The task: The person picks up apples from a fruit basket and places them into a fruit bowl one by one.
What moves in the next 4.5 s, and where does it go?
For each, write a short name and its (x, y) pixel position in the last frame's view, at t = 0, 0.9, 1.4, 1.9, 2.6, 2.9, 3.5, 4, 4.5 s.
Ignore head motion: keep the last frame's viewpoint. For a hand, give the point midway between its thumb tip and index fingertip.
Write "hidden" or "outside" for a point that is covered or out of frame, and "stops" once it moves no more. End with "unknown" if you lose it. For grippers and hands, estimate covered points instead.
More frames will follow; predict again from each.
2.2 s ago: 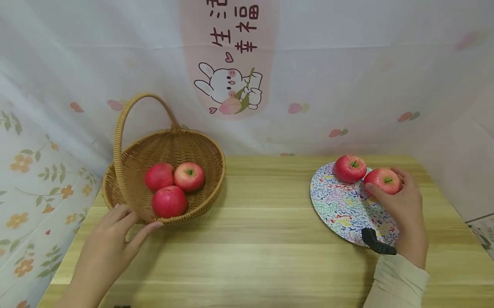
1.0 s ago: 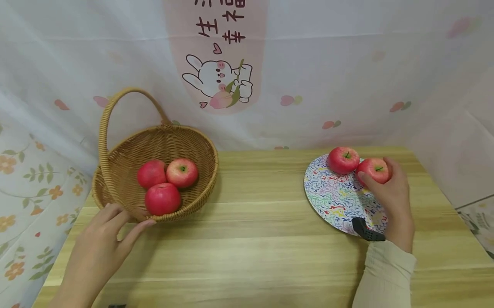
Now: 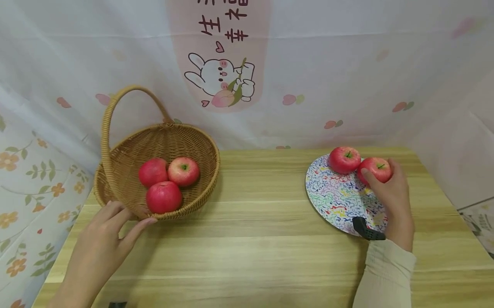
right hand: (383, 165) (399, 158) (404, 149) (387, 141) (320, 135) (297, 140) (247, 140) (197, 124) (173, 139)

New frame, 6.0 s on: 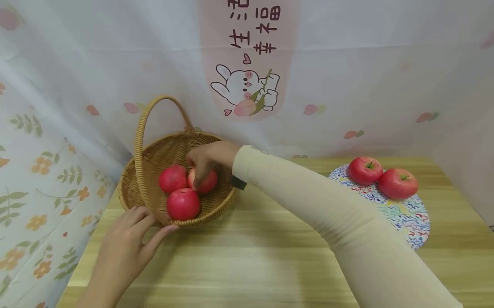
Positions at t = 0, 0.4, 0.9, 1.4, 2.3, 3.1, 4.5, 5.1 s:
red apple with yellow top: (202, 180) (202, 180) (203, 179) (202, 179) (207, 162) (229, 155) (293, 161) (315, 165)
right hand: (195, 178) (198, 181) (199, 182) (196, 184) (205, 167) (222, 154) (290, 158) (314, 162)

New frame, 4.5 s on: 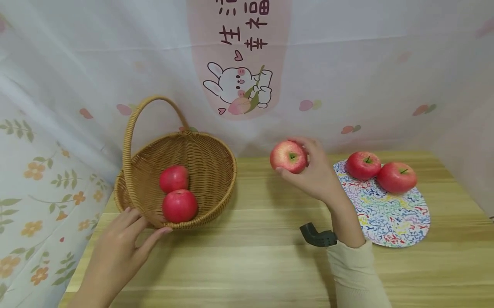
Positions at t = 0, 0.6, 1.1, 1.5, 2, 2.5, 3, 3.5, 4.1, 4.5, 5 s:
red apple with yellow top: (289, 158) (314, 162) (335, 165) (347, 169) (368, 178) (374, 183) (375, 186) stops
right hand: (285, 155) (310, 158) (332, 160) (345, 164) (365, 171) (372, 176) (372, 181) stops

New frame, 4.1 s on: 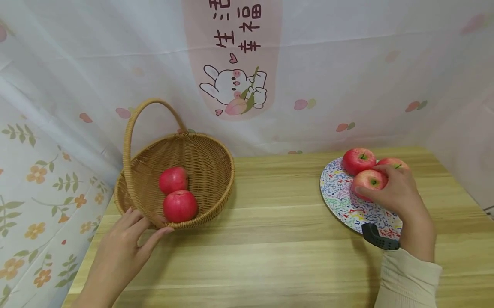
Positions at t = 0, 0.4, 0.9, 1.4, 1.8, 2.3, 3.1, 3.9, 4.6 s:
right hand: (370, 178) (370, 177) (371, 176) (371, 176) (377, 170) (362, 159) (324, 156) (305, 156) (290, 157)

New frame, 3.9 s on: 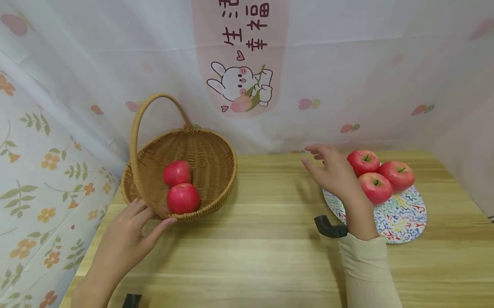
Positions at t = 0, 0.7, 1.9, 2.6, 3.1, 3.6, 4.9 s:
right hand: (308, 155) (293, 155) (233, 152) (196, 146) (176, 149) (162, 156) (166, 176)

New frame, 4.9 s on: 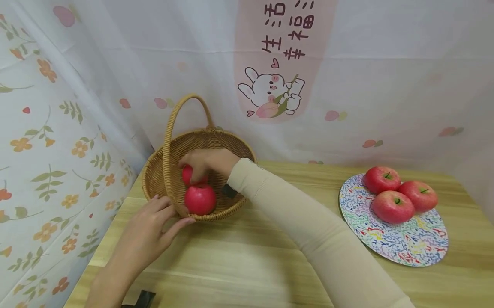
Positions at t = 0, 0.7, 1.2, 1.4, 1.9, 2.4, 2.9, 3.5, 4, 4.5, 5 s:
deep red apple: (192, 175) (195, 169) (196, 162) (198, 159) (205, 157) (219, 151) (252, 153) (285, 162) (312, 168) (340, 168) (373, 169)
right hand: (187, 175) (191, 170) (193, 165) (196, 163) (203, 159) (216, 151) (250, 152) (285, 162) (314, 167) (345, 166) (380, 167)

